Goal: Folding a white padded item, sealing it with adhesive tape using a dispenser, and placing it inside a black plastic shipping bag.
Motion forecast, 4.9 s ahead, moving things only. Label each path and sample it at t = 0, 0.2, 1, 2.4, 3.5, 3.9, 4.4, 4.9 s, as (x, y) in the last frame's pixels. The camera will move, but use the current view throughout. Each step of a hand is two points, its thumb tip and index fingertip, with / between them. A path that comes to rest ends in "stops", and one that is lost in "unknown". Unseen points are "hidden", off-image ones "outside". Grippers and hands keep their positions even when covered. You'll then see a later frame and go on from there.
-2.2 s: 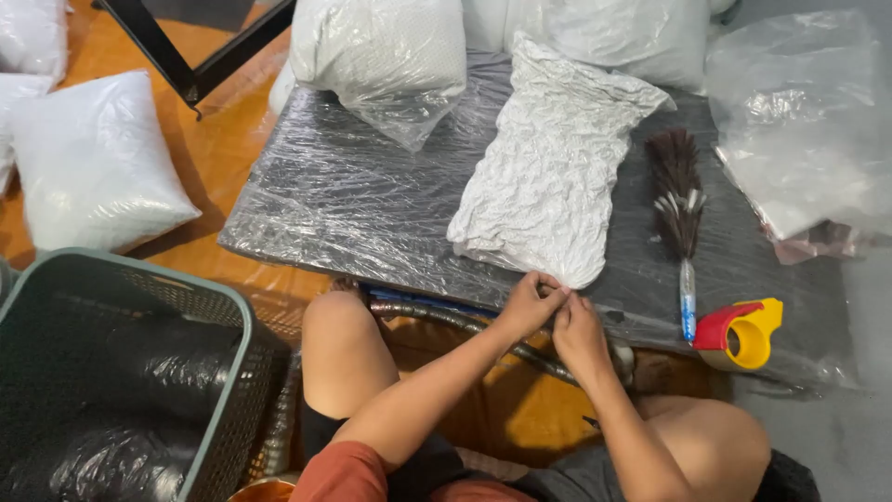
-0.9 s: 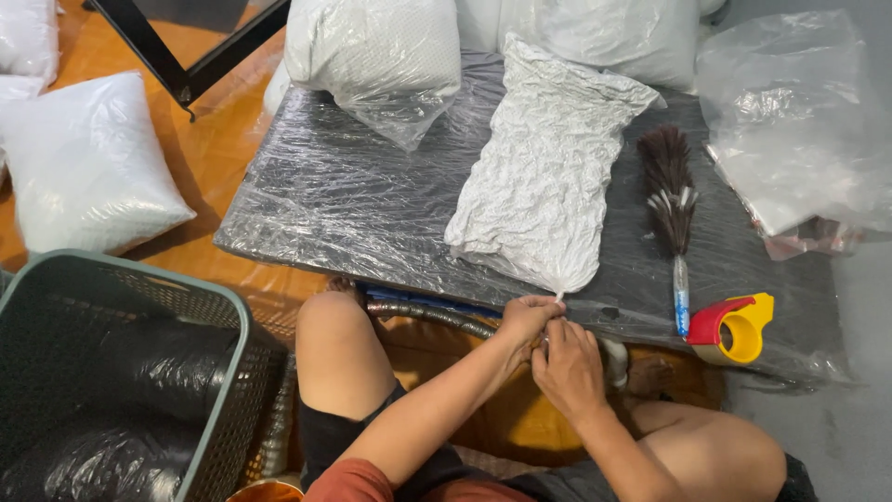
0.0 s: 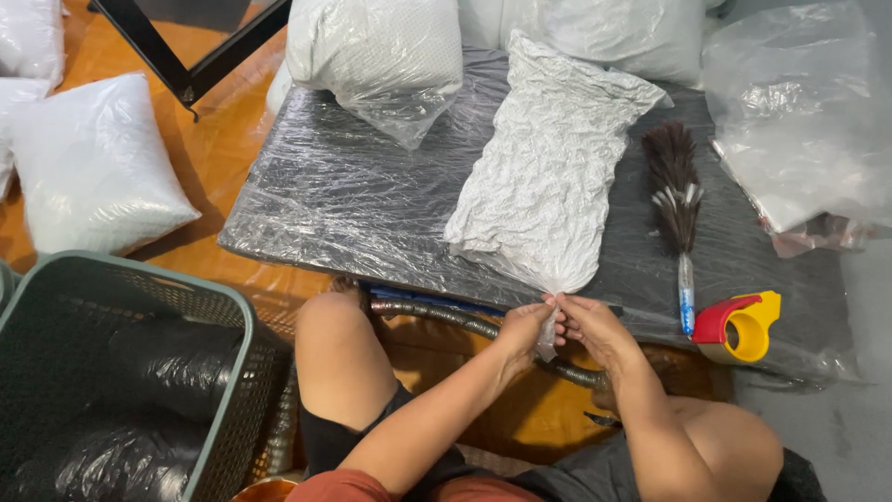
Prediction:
white padded item in clear vacuum bag: (548, 165) (547, 163) (550, 165) (574, 179) (562, 209) (584, 201) (561, 168) (533, 178)
strip of clear tape: hidden hidden hidden outside outside outside (857, 491) (593, 310)
left hand: (556, 299)/(561, 308) (556, 300)/(559, 311) (555, 322)/(553, 305) (549, 307)/(548, 310) (543, 300)/(548, 302) (554, 306)/(558, 305) (537, 300)/(543, 309) (532, 305)/(539, 312)
right hand: (552, 294)/(545, 298) (547, 296)/(544, 299) (555, 294)/(551, 299) outside outside outside outside (604, 331)/(613, 328)

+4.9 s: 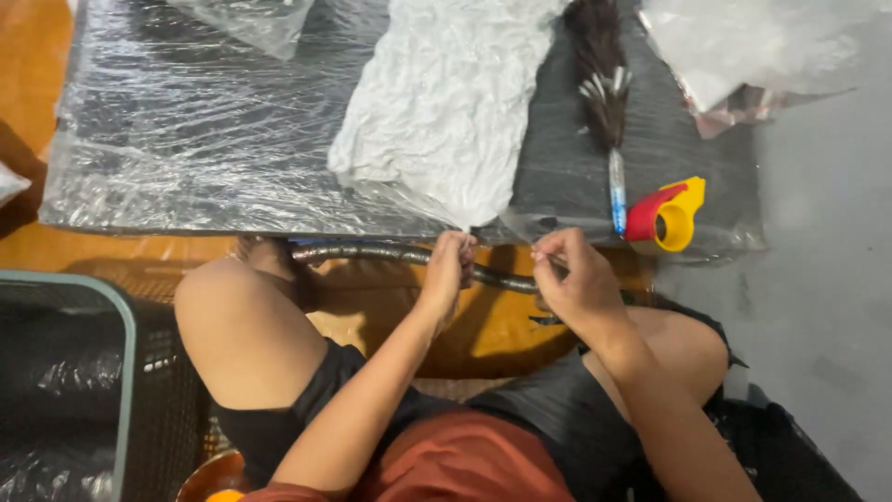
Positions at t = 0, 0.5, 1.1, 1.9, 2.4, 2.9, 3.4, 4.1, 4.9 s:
white padded item in clear vacuum bag: (446, 86) (448, 88) (447, 99) (445, 101) (445, 101) (446, 100) (460, 102) (455, 105) (462, 109)
strip of clear tape: (527, 237) (504, 240) (501, 242) (493, 242) (493, 244) (483, 249) (467, 267) (412, 269) (398, 284)
left hand: (464, 236)/(473, 242) (459, 218)/(471, 243) (460, 225)/(466, 244) (461, 225)/(465, 241) (462, 226)/(462, 239) (460, 231)/(464, 244) (459, 263)/(466, 280) (450, 270)/(461, 277) (465, 282)/(466, 279)
right hand: (539, 258)/(548, 254) (528, 247)/(531, 257) (518, 253)/(528, 235) (515, 240)/(515, 238) (517, 242)/(513, 241) (498, 256)/(491, 253) (471, 279)/(462, 277) (476, 298)/(484, 301) (422, 284)/(425, 281)

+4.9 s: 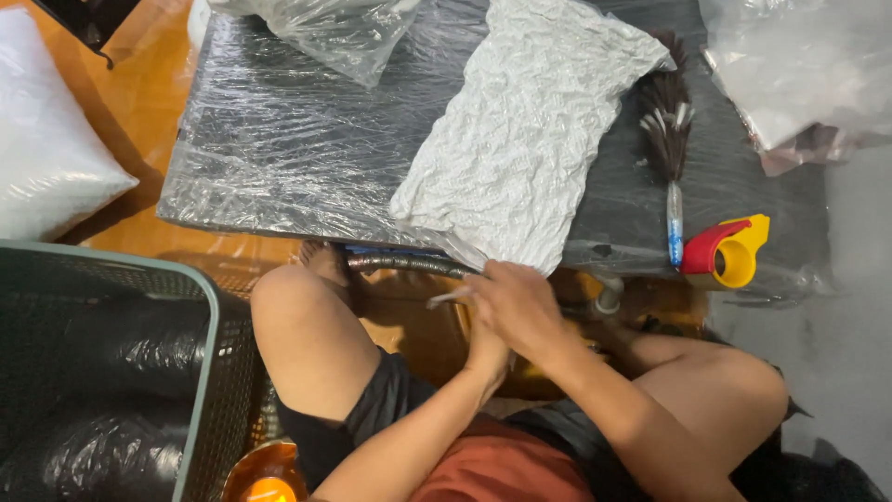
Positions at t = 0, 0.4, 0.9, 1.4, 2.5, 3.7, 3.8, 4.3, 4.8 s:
white padded item in clear vacuum bag: (523, 137) (519, 144) (518, 159) (514, 156) (516, 153) (528, 142) (524, 144) (515, 150) (531, 132)
strip of clear tape: (452, 296) (571, 301) (513, 303) (488, 297) hidden (517, 296) (511, 291) (530, 294) hidden
left hand: (513, 300)/(514, 297) (535, 302)/(534, 297) (529, 307)/(525, 309) (529, 306)/(523, 309) (531, 311)/(525, 301) (528, 301)/(532, 310) (527, 294)/(533, 301) (518, 297)/(523, 295) (522, 304)/(529, 294)
right hand: (475, 298)/(477, 295) (580, 296)/(576, 279) (536, 309)/(529, 327) (526, 308)/(528, 320) (471, 293)/(477, 281) (535, 276)/(526, 290) (532, 265)/(523, 283) (541, 305)/(545, 303) (532, 288)/(532, 285)

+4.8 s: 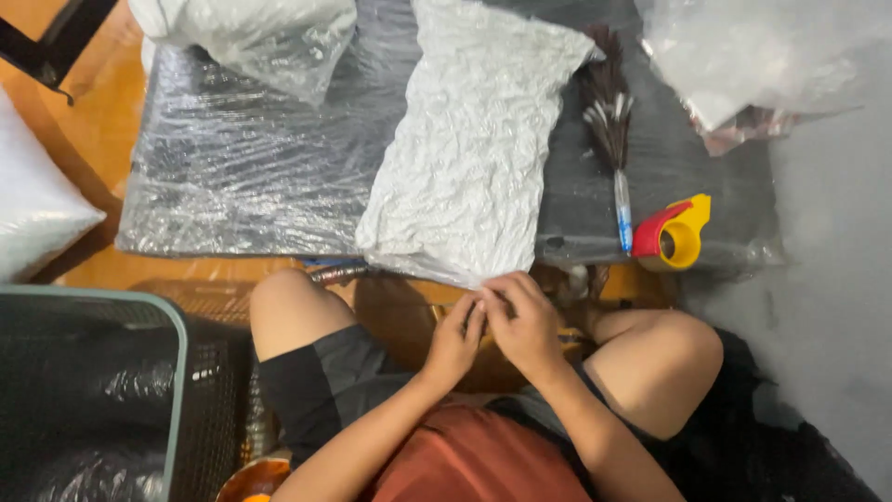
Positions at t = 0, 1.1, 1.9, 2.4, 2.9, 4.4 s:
white padded item in clear vacuum bag: (471, 142) (475, 125) (484, 112) (481, 110) (486, 109) (483, 164)
left hand: (483, 307)/(489, 296) (486, 254)/(490, 233) (515, 242)/(505, 208) (518, 234)/(516, 159) (446, 224)/(467, 183) (483, 270)/(452, 231)
right hand: (483, 292)/(484, 289) (535, 261)/(535, 261) (499, 255)/(528, 215) (508, 220)/(521, 175) (511, 215)/(537, 154) (528, 259)/(518, 227)

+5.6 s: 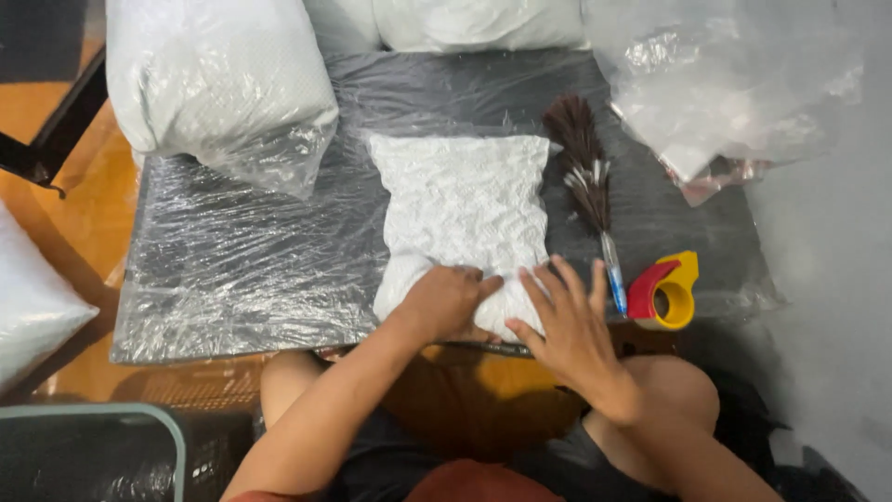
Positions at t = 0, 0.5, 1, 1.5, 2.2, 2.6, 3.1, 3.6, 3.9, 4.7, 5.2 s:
white padded item in clear vacuum bag: (463, 234) (459, 227) (462, 222) (465, 215) (470, 201) (477, 248) (474, 274) (473, 268) (472, 261) (481, 243) (481, 229)
left hand: (491, 347)/(495, 287) (492, 327)/(490, 271) (500, 295)/(480, 229) (471, 301)/(457, 232) (472, 223)/(451, 195) (477, 281)/(456, 249) (479, 308)/(454, 267) (485, 304)/(461, 249) (492, 276)/(478, 230) (487, 213)/(459, 215) (483, 166)/(455, 186)
right hand: (506, 324)/(521, 271) (483, 332)/(494, 261) (496, 311)/(490, 249) (499, 300)/(490, 238) (493, 238)/(489, 212) (505, 289)/(502, 240) (493, 337)/(486, 249) (492, 313)/(482, 250) (495, 282)/(486, 239) (474, 235)/(475, 197) (474, 184)/(485, 184)

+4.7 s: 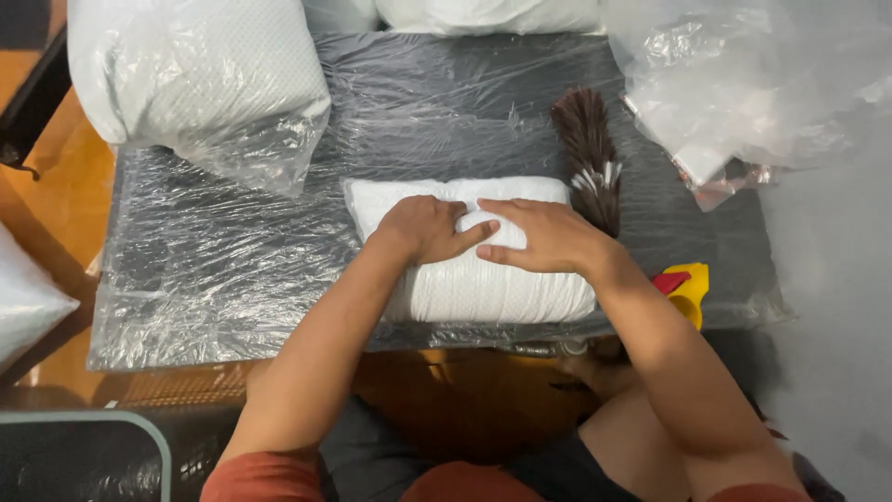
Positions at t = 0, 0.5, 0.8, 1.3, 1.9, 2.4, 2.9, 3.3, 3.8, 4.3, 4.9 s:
white padded item in clear vacuum bag: (485, 255) (485, 239) (483, 236) (487, 233) (483, 239) (470, 293) (473, 293) (480, 304) (483, 307) (483, 308) (494, 277)
left hand: (493, 225)/(461, 220) (489, 173)/(457, 189) (482, 169)/(457, 171) (458, 194)/(452, 189) (478, 179)/(456, 169) (482, 258)/(458, 208) (486, 238)/(473, 221) (498, 340)/(470, 244) (493, 357)/(466, 255) (491, 355)/(465, 258) (490, 332)/(477, 243)
right hand: (478, 250)/(479, 203) (479, 191)/(490, 188) (476, 189)/(486, 200) (472, 147)/(480, 164) (481, 162)/(483, 175) (494, 296)/(503, 232) (493, 285)/(515, 231) (486, 297)/(511, 254) (490, 279)/(488, 228) (488, 265)/(491, 240) (502, 335)/(505, 244)

